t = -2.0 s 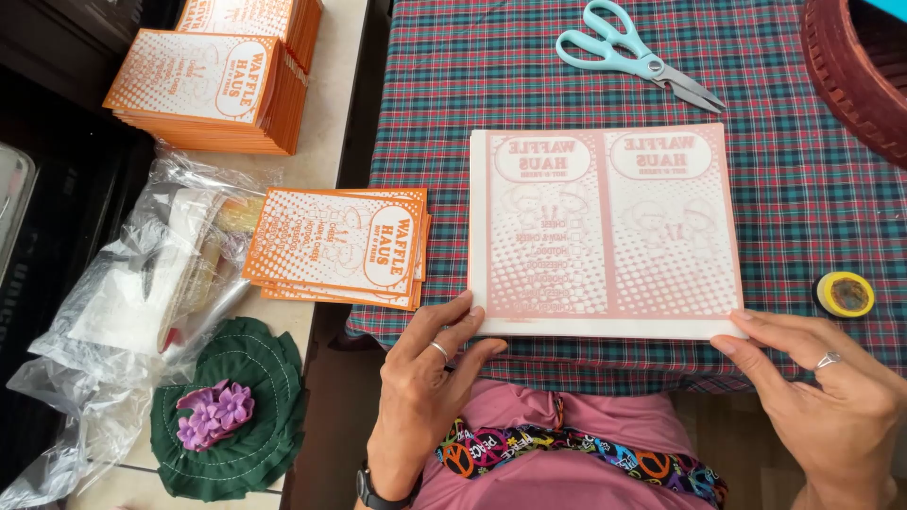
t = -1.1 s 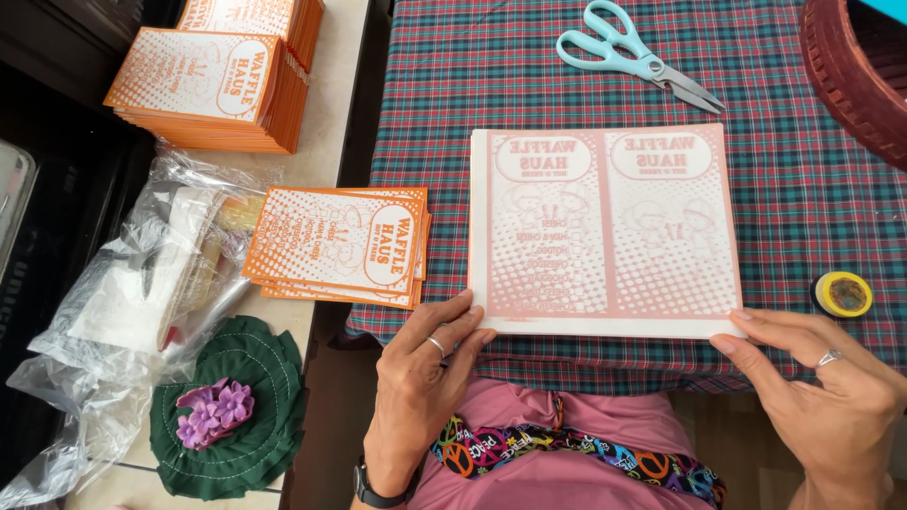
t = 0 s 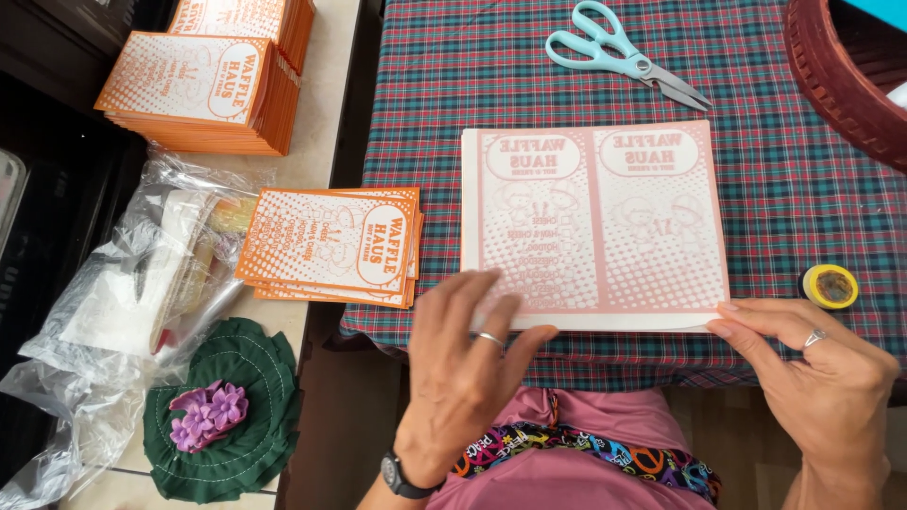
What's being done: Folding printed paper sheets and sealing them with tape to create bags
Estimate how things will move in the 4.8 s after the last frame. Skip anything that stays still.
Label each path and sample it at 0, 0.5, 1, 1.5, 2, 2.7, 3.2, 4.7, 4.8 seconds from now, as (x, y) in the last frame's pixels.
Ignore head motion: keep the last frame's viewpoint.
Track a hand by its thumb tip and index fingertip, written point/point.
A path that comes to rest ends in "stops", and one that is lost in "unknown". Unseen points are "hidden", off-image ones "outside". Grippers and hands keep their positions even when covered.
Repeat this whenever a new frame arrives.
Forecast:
left hand: (555, 327)/(516, 298) (594, 313)/(579, 318) (574, 302)/(584, 310) (568, 303)/(575, 312) (503, 322)/(490, 313) (471, 312)/(467, 309) (475, 310)/(463, 304) (475, 298)/(466, 293) (475, 299)/(468, 294)
right hand: (712, 322)/(727, 316) (725, 311)/(730, 308) (726, 308)/(735, 305) (617, 316)/(620, 309) (614, 312)/(621, 313) (609, 300)/(623, 308) (609, 297)/(622, 307) (617, 308)/(625, 306) (618, 310)/(626, 305)

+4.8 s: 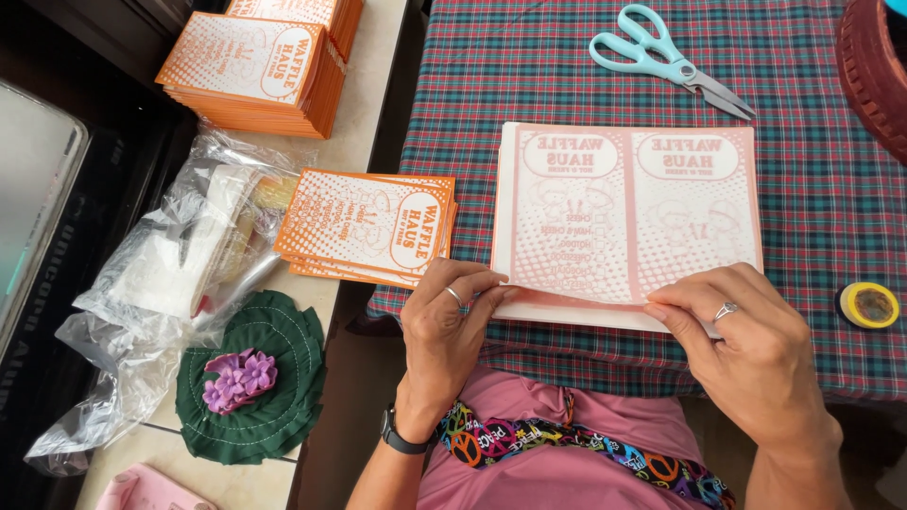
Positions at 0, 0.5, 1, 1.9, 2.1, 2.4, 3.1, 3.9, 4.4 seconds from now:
printed Waffle Haus paper sheets: (629, 222) (630, 223) (629, 223) (631, 225) (634, 223) (634, 223) (641, 235) (624, 199) (621, 188)
left hand: (507, 284)/(502, 278) (507, 285)/(503, 283) (506, 286)/(504, 282) (543, 311)/(527, 299) (537, 298)/(529, 295) (535, 291)/(530, 292) (527, 310)/(523, 306) (540, 279)/(533, 283) (543, 281)/(539, 285)
right hand: (650, 306)/(658, 301) (636, 308)/(648, 308) (636, 309)/(646, 307) (638, 310)/(644, 308) (636, 308)/(645, 305) (639, 311)/(643, 301) (786, 310)/(833, 255) (799, 262)/(815, 248) (647, 331)/(660, 298)

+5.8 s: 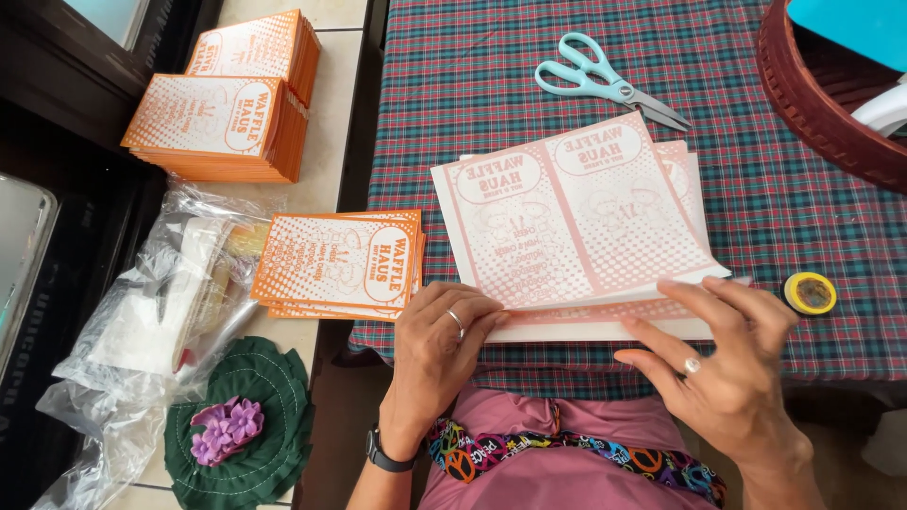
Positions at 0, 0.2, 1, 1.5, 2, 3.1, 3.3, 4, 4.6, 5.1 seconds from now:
printed Waffle Haus paper sheets: (571, 224) (571, 227) (574, 229) (574, 230) (578, 226) (651, 227) (640, 229) (656, 213) (641, 218) (647, 223)
left hand: (501, 308)/(498, 312) (502, 311)/(496, 314) (502, 317)/(499, 319) (509, 325)/(500, 321) (483, 316)/(486, 308) (520, 223)/(448, 195) (527, 227)/(471, 209) (551, 231)/(526, 203) (556, 237)/(539, 211) (564, 253)/(540, 217)
right hand: (615, 349)/(624, 323) (638, 329)/(625, 328) (641, 312)/(639, 322) (640, 309)/(644, 311) (845, 236)/(731, 262) (763, 235)/(809, 181) (744, 250)/(787, 174) (705, 232)/(750, 200) (696, 244)/(729, 226) (696, 253)/(728, 226)

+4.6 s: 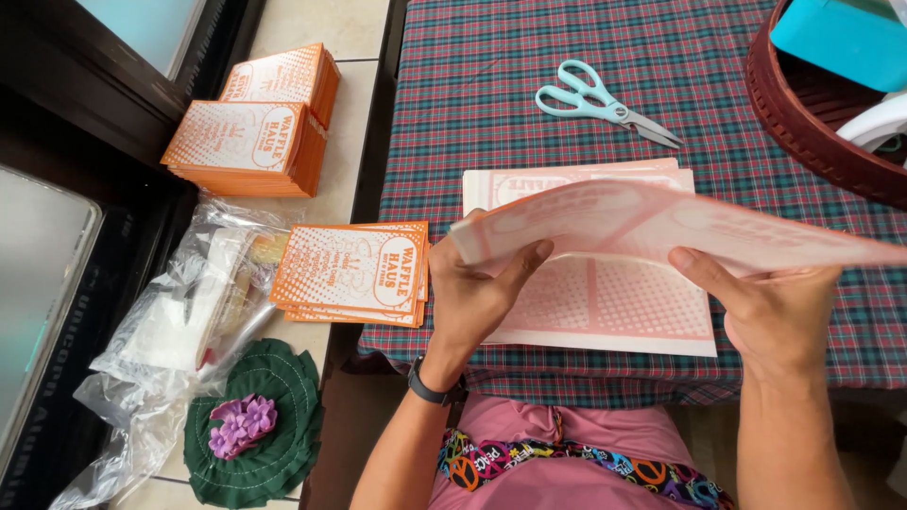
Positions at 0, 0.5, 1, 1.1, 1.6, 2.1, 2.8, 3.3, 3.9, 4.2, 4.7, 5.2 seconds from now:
printed Waffle Haus paper sheets: (624, 227) (630, 231) (629, 238) (626, 237) (629, 232) (626, 230) (615, 229) (601, 217) (600, 223) (599, 233) (590, 240) (590, 245)
left hand: (544, 242)/(530, 219) (551, 257)/(531, 225) (552, 258)/(530, 248) (551, 259)/(529, 242) (553, 266)/(530, 254) (552, 259)/(512, 270) (546, 258)/(515, 272) (544, 267)/(483, 283) (569, 328)/(589, 314) (568, 322)/(581, 311) (561, 320)/(574, 313) (567, 321)/(572, 323)
right hand: (679, 251)/(708, 234) (679, 260)/(709, 235) (671, 266)/(696, 238) (672, 263)/(698, 254) (666, 263)/(706, 231) (669, 257)/(701, 225) (681, 260)/(699, 243) (698, 285)/(711, 263) (699, 290)/(707, 277) (700, 292)/(708, 277) (715, 272)/(737, 245) (587, 322)/(595, 319)

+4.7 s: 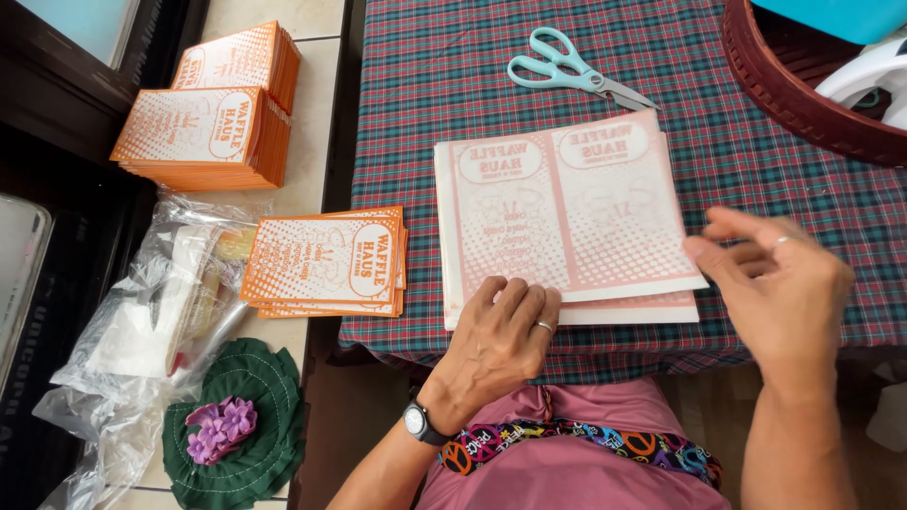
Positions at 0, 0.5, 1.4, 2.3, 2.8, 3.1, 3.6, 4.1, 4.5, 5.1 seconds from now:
left hand: (536, 300)/(550, 292) (544, 300)/(549, 303) (446, 311)/(450, 293) (460, 316)/(455, 295) (459, 314)/(456, 290) (462, 321)/(443, 282) (457, 313)/(454, 295) (471, 310)/(461, 292) (468, 311)/(458, 299) (463, 293)/(457, 291)
right hand: (693, 241)/(714, 212) (565, 300)/(572, 297) (567, 299)/(568, 299) (570, 295)/(568, 293) stops

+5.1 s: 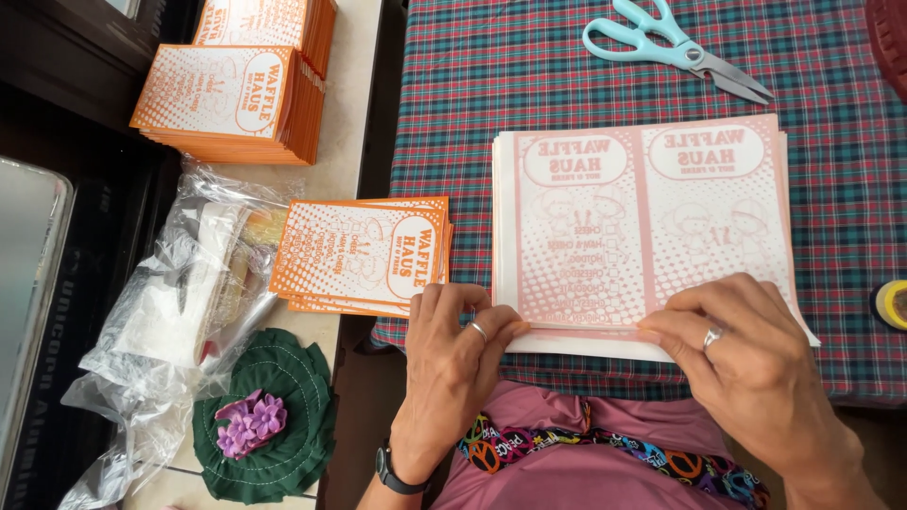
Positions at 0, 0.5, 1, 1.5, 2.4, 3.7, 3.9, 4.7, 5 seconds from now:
left hand: (519, 318)/(512, 314) (521, 311)/(504, 321) (521, 311)/(506, 322) (516, 312)/(484, 300) (570, 382)/(599, 328) (572, 357)/(671, 323) stops
right hand: (643, 331)/(648, 327) (644, 325)/(645, 311) (644, 325)/(644, 314) (643, 326)/(646, 314) (635, 322)/(639, 311) (707, 327)/(723, 316) (705, 324)/(712, 313) (767, 316)/(786, 293) (838, 298)/(881, 284)

